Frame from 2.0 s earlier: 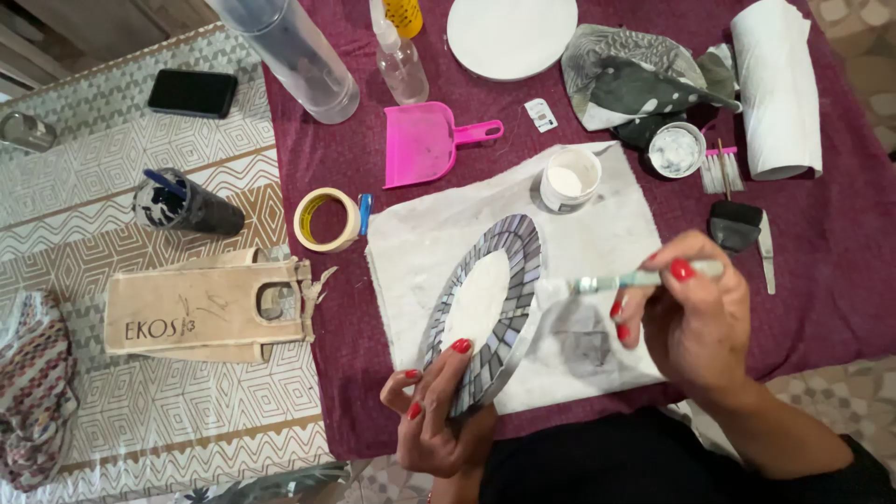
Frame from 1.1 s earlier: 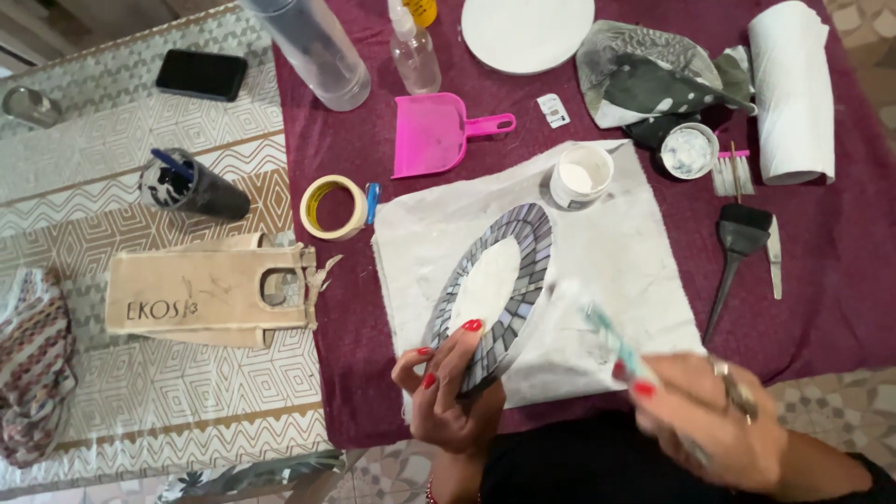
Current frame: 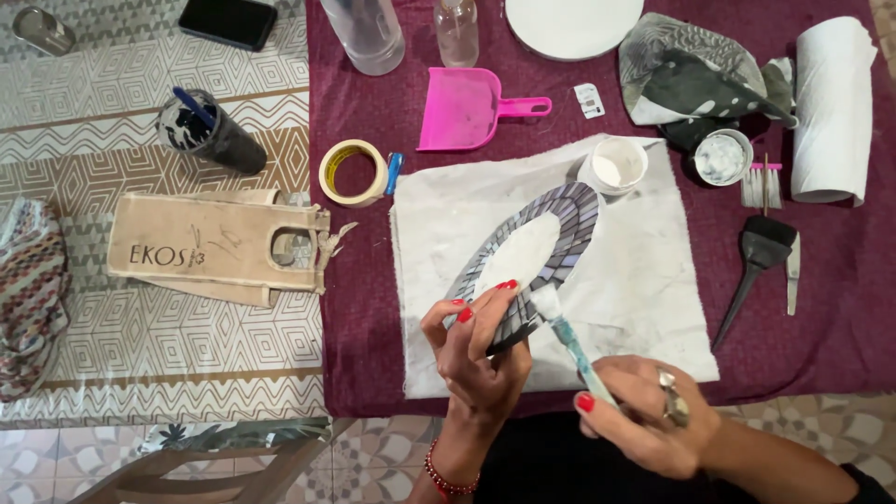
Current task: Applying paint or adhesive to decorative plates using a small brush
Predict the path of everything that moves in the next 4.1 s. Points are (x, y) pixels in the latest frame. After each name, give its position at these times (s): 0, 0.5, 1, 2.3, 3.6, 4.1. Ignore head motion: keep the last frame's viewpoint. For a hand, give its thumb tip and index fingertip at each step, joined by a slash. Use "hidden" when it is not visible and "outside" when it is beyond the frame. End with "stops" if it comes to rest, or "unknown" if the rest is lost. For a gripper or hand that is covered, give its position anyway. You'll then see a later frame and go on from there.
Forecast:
round plate with gray mosaic border: (522, 263) (539, 287) (525, 309) (502, 277) (538, 265) (534, 279)
small teal paintbrush: (581, 361) (749, 177) (570, 190) (764, 154) (736, 281) (659, 375)
left hand: (491, 306)/(511, 299) (501, 312)/(471, 288) (510, 306)/(475, 262) (471, 313)/(452, 292) (517, 310)/(474, 311) (509, 334)/(489, 331)
right hand: (582, 413)/(588, 399) (626, 344)/(672, 216) (543, 295)/(510, 245) (755, 163)/(708, 117) (787, 293)/(776, 294) (673, 387)/(650, 365)

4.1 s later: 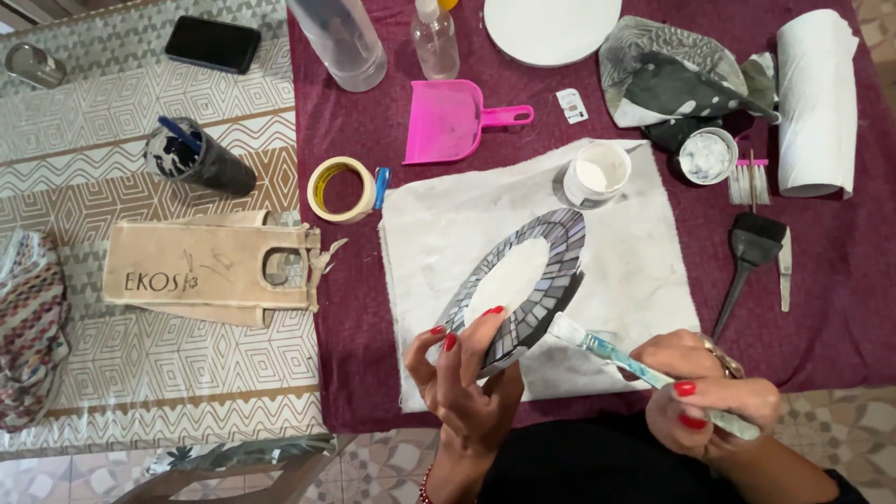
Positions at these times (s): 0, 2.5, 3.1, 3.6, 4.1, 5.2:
small teal paintbrush: (650, 375) (681, 332) (676, 291) (651, 323) (690, 336) (683, 328)
left hand: (489, 345)/(466, 344) (488, 337)/(430, 339) (478, 330)/(419, 326) (475, 330)/(435, 346) (475, 335)/(474, 338) (476, 359)/(484, 368)
right hand: (663, 387)/(641, 365) (687, 373)/(658, 337) (704, 300)/(703, 294) (666, 350)/(662, 334) (724, 372)/(731, 357) (721, 334)/(714, 330)

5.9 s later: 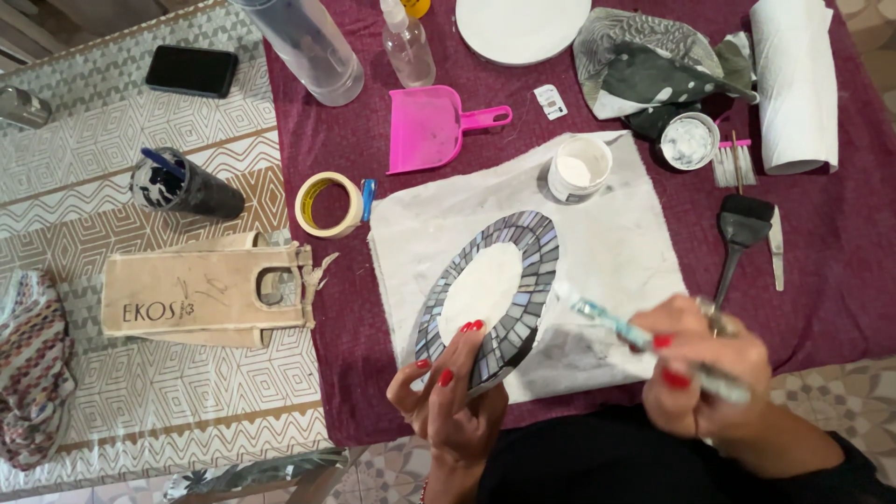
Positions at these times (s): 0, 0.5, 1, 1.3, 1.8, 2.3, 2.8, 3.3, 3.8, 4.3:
small teal paintbrush: (647, 340) (640, 396) (675, 310) (616, 391) (654, 307) (635, 382) (669, 246) (596, 424) (620, 344) (585, 418)
left hand: (466, 359)/(474, 349) (477, 378)/(467, 375) (464, 351)/(482, 356) (469, 362)/(468, 367) (471, 352)/(479, 357) (467, 360)/(462, 361) (463, 350)/(458, 357) (470, 341)/(477, 326) (463, 351)/(485, 317) (471, 332)/(476, 330)
right hand: (659, 367)/(658, 357) (679, 446)/(665, 417) (691, 328)/(679, 323) (632, 426)/(634, 413) (681, 324)/(677, 310) (662, 408)/(653, 396) (704, 255)/(704, 252) (610, 451)/(620, 438) (634, 365)/(630, 357) (592, 445)/(596, 425)

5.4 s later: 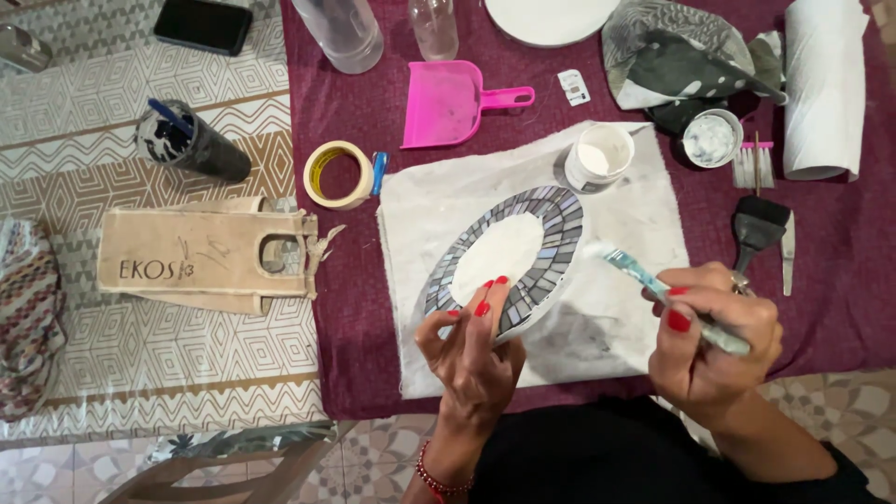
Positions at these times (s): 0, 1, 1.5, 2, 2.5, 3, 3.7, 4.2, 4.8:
small teal paintbrush: (665, 294) (604, 402) (617, 368) (640, 344) (660, 365) (630, 339) (597, 381) (639, 391) (644, 324)
left hand: (474, 333)/(500, 316) (479, 320)/(501, 292) (477, 323)/(502, 293) (485, 323)/(510, 288) (486, 312)/(507, 288) (488, 302)/(500, 295) (497, 305)/(502, 295) (494, 306)/(499, 297) (480, 301)/(491, 296)
right hand: (673, 312)/(665, 307) (625, 434)/(620, 417) (638, 393)/(624, 368) (653, 371)/(645, 357) (668, 390)/(661, 369) (644, 381)/(635, 352) (610, 434)/(600, 395) (650, 412)/(636, 387) (675, 325)/(663, 321)

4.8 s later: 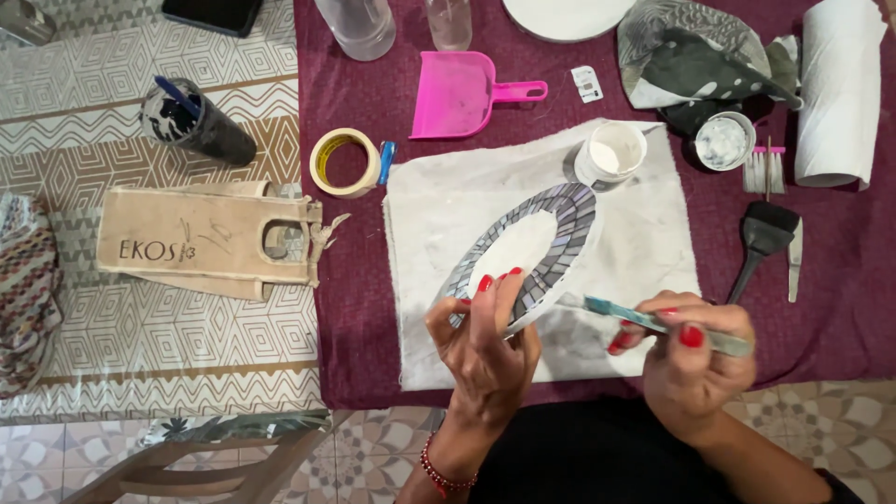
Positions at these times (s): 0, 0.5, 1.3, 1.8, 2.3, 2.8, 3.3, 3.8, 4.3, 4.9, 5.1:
round plate with gray mosaic border: (521, 259) (511, 256) (515, 273) (512, 260) (505, 255) stops
small teal paintbrush: (652, 323) (676, 338) (664, 157) (701, 140) (686, 360) (617, 375) (642, 359) (650, 352) (622, 380) (625, 394) (637, 380)
left hand: (489, 294)/(502, 289) (488, 310)/(506, 291) (484, 311)/(467, 296) (493, 307)/(465, 297) (485, 297)/(494, 291) (477, 310)/(498, 290) (482, 302)/(500, 291) (479, 317)/(503, 291) (477, 317)/(512, 287) (484, 310)/(515, 279) (477, 317)/(518, 280)
right hand: (684, 325)/(672, 321) (695, 360)/(699, 345) (660, 157)/(654, 150) (729, 132)/(727, 138) (744, 364)/(737, 376) (628, 406)/(660, 399) (653, 382)/(691, 391) (647, 383)/(687, 403) (640, 416)/(675, 402) (637, 422)/(666, 427) (646, 398)/(668, 401)

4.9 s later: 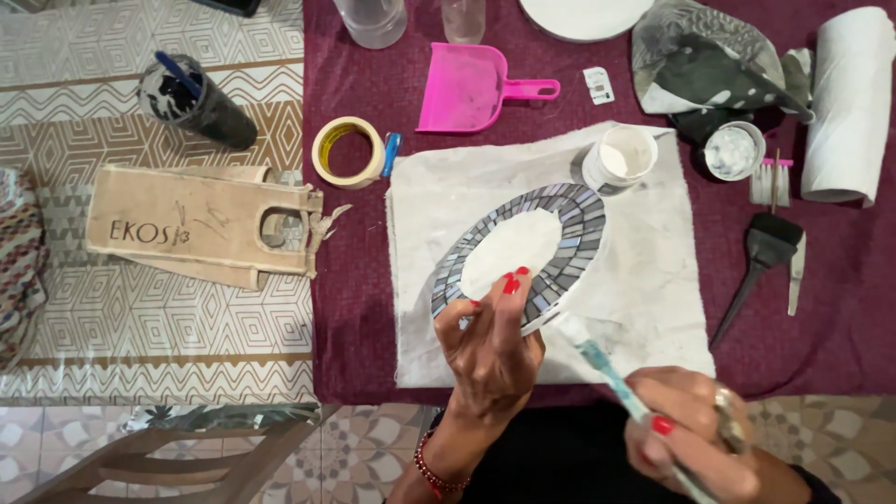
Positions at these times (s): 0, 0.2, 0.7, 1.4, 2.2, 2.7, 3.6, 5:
round plate with gray mosaic border: (517, 256) (515, 255) (519, 256) (520, 255) (530, 261) (537, 259) (532, 259) (555, 271)
small teal paintbrush: (630, 400) (644, 387) (642, 370) (608, 403) (695, 309) (607, 371) (629, 349) (790, 321)
left hand: (492, 309)/(525, 278) (483, 316)/(528, 280) (495, 305)/(527, 278) (492, 302)/(520, 284) (502, 299)/(507, 291) (513, 280)/(510, 270) (508, 281)/(508, 274) (528, 289)/(470, 202)
right hand: (641, 429)/(671, 436) (652, 405)/(675, 409) (654, 405)/(678, 403) (618, 434)/(643, 428) (724, 324)/(720, 324) (614, 396)/(628, 396) (639, 381)/(635, 375) (851, 340)/(808, 338)

